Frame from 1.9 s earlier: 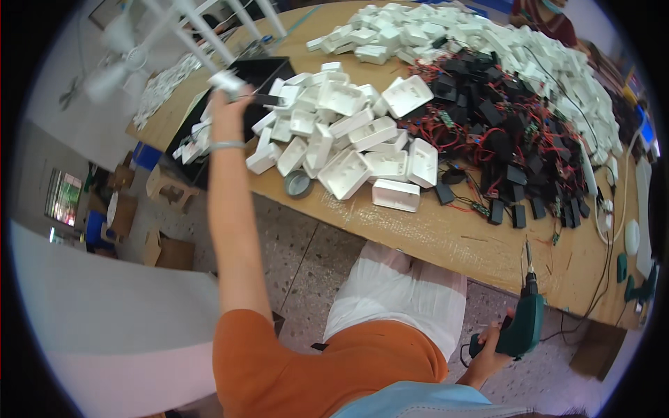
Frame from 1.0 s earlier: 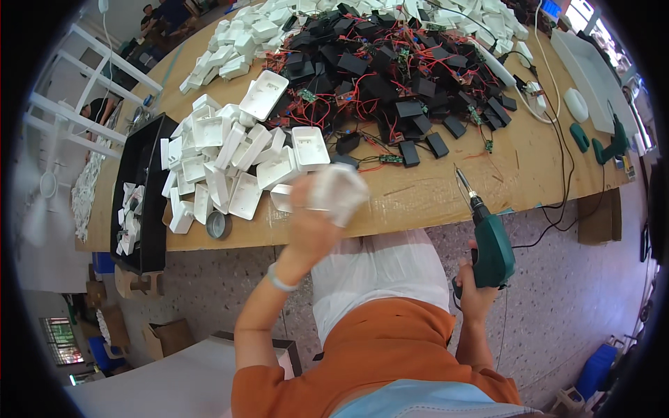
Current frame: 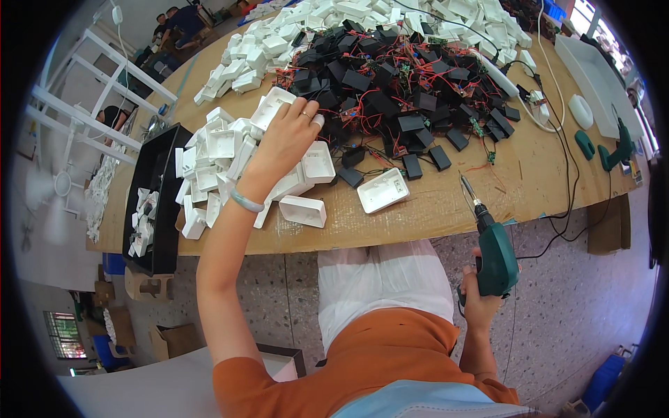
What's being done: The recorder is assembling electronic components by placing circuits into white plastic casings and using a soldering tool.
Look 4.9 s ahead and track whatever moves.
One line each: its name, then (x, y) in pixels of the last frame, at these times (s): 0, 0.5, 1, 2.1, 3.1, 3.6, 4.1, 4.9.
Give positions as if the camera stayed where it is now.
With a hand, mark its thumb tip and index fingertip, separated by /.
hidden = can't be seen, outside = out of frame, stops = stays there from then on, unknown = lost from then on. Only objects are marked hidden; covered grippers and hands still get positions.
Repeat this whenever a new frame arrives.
green soldering gun: (495, 258) (495, 261) (495, 261) (475, 280) (443, 261) (445, 261) (443, 259) (451, 264)
white plastic casing: (383, 191) (383, 191) (383, 191) (393, 195) stops
black battery box with wired circuit board: hidden (337, 123) (315, 169) (340, 202) stops
left hand: (307, 132)/(315, 120) (322, 125)/(326, 118) (308, 133)/(314, 119) (397, 211)/(403, 198) (398, 205)/(396, 197) stops
right hand: (465, 274)/(482, 253) (464, 276)/(478, 255) (466, 275)/(478, 255) (447, 290)/(453, 293) (432, 275)/(438, 262) (432, 275)/(438, 266) (433, 274)/(437, 262) (439, 278)/(445, 269)

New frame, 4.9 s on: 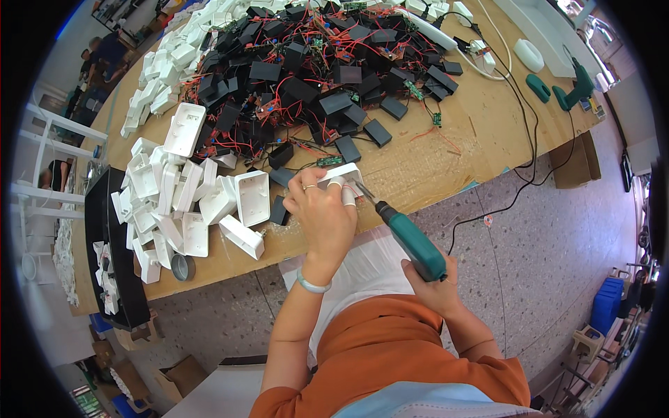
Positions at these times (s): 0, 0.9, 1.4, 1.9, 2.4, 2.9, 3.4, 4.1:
green soldering gun: (416, 245) (448, 255) (413, 239) (409, 238) (409, 238) (424, 244) (413, 235) (411, 234)
right hand: (407, 263)/(410, 252) (421, 270)/(427, 271) (404, 258)/(409, 252) (402, 257)/(405, 247) (403, 258)/(404, 242) (412, 261)/(416, 252) (404, 256)/(408, 247) (403, 253)/(407, 247)

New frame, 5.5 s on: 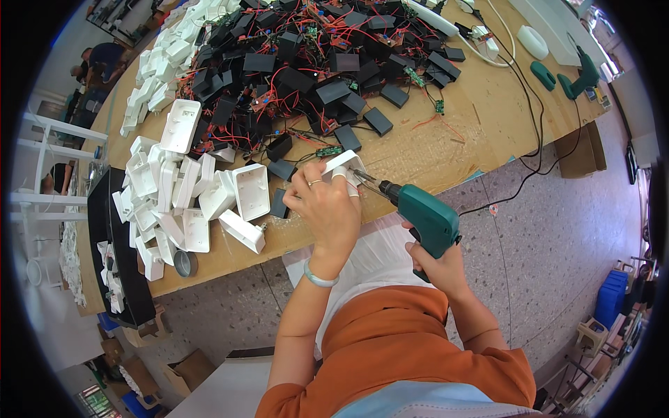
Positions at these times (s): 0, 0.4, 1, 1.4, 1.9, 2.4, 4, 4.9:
green soldering gun: (428, 217) (435, 218) (445, 219) (460, 216) (465, 220) (469, 215) (468, 204) hidden
left hand: (344, 189)/(341, 177) (343, 190)/(340, 184) (343, 188)/(341, 171) (343, 188)/(340, 172) (348, 204)/(352, 190) (345, 203)/(347, 183) (388, 184)/(388, 176) (389, 182)/(386, 175)

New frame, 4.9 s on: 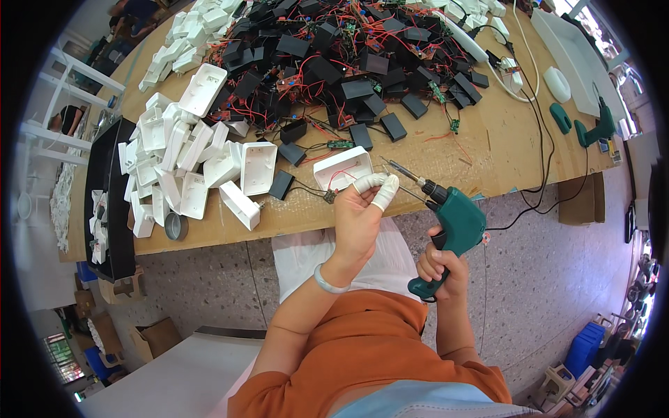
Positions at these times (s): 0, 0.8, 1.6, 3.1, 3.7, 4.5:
green soldering gun: hidden (459, 226) (447, 235) (421, 226) (420, 224) (451, 243)
left hand: (393, 187)/(391, 179) (342, 188)/(349, 172) (337, 195)/(340, 189) (352, 171)/(344, 163) stops

